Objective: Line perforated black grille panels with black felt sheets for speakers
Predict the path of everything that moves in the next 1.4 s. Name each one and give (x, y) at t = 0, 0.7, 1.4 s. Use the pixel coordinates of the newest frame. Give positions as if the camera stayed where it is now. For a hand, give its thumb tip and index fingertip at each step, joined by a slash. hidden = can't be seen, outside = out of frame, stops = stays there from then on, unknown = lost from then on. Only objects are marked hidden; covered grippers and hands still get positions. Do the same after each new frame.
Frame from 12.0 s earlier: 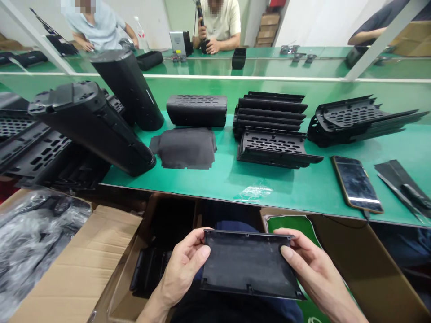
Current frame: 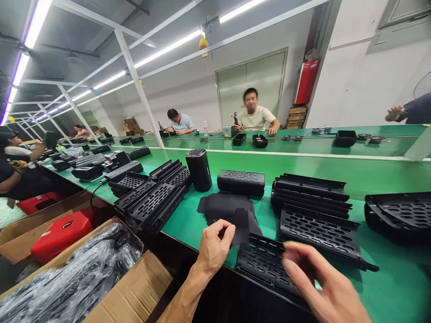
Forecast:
black felt sheet: (230, 218) (269, 262) (275, 266)
left hand: (234, 225)/(233, 235) (227, 235)/(225, 232) (243, 233)/(244, 233)
right hand: (276, 251)/(276, 239) (292, 259)/(299, 272) (309, 259)/(312, 260)

